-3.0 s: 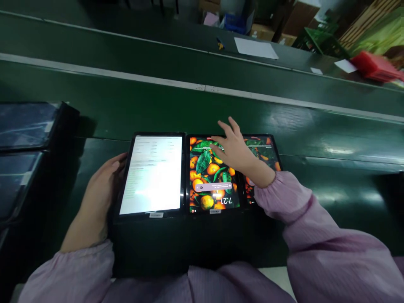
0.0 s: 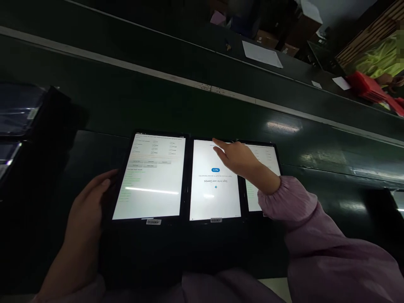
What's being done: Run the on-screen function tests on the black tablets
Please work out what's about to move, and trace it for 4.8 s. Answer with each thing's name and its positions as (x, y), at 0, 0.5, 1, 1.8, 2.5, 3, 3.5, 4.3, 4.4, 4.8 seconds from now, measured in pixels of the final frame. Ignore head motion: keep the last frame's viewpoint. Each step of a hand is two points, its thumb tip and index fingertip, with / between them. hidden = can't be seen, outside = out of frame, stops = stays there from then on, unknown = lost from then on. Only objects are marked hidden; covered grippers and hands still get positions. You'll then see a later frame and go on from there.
right hand: (214, 150)/(213, 139) (215, 260)/(191, 258) (235, 163)/(220, 155) (219, 166)/(214, 160) (247, 225)/(228, 227) (216, 207)/(210, 197) (212, 207)/(207, 194) (223, 199)/(219, 185) (224, 199)/(221, 183) (234, 203)/(225, 195)

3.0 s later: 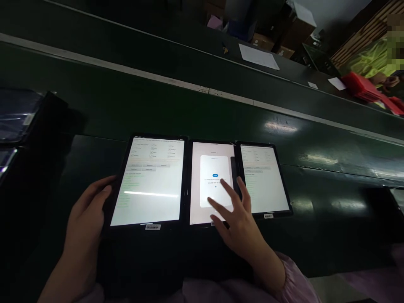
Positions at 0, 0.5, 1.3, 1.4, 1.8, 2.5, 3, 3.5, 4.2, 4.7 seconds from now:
left hand: (113, 187)/(117, 179) (114, 188)/(116, 179) (113, 186)/(116, 178) (113, 186)/(115, 178) (117, 186)/(113, 175) (132, 212)/(102, 182) (147, 217)/(111, 184) (152, 207)/(103, 180) (135, 200)/(97, 178) (131, 202)/(99, 182)
right hand: (217, 210)/(210, 200) (212, 210)/(207, 196) (223, 202)/(219, 187) (224, 201)/(221, 185) (234, 205)/(225, 198) (227, 222)/(217, 218) (229, 221)/(220, 219) (225, 222)/(216, 222) (278, 214)/(269, 217) (279, 206)/(269, 203)

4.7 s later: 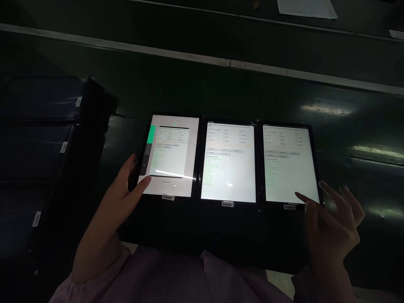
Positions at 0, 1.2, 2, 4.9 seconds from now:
left hand: (150, 173)/(128, 155) (165, 160)/(132, 143) (166, 159)/(138, 143) unknown
right hand: (306, 199)/(294, 194) (239, 199)/(230, 200) (240, 202)/(232, 208) (302, 184)/(294, 171)

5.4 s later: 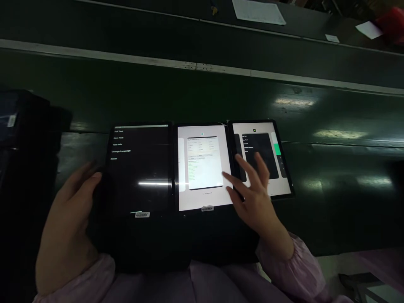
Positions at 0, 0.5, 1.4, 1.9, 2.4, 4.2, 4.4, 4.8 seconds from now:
right hand: (231, 183)/(224, 173) (223, 180)/(215, 173) (216, 181)/(210, 175) (219, 181)/(212, 175) (216, 183)/(211, 174) (218, 156)/(210, 154) (221, 155)/(213, 154) (223, 155)/(216, 155)

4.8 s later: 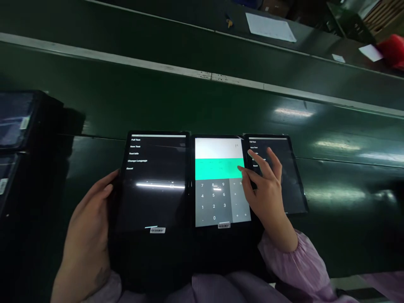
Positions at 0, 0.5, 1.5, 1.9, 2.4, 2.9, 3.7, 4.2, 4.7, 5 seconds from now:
right hand: (242, 172)/(232, 170) (212, 190)/(202, 187) (244, 172)/(233, 168) (266, 162)/(260, 154) (227, 164)/(220, 155) (229, 165)/(220, 158) (261, 176)/(250, 175) (271, 175)/(262, 175) (236, 156)/(230, 147) (276, 155)/(264, 151)

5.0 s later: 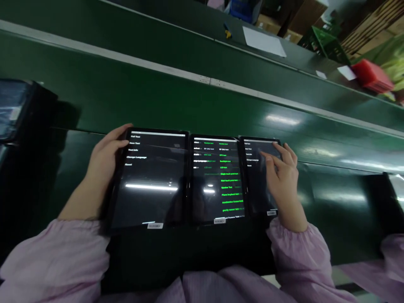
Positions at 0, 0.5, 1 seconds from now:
right hand: (269, 155)/(257, 152) (273, 157)/(261, 153) (265, 163)/(254, 161)

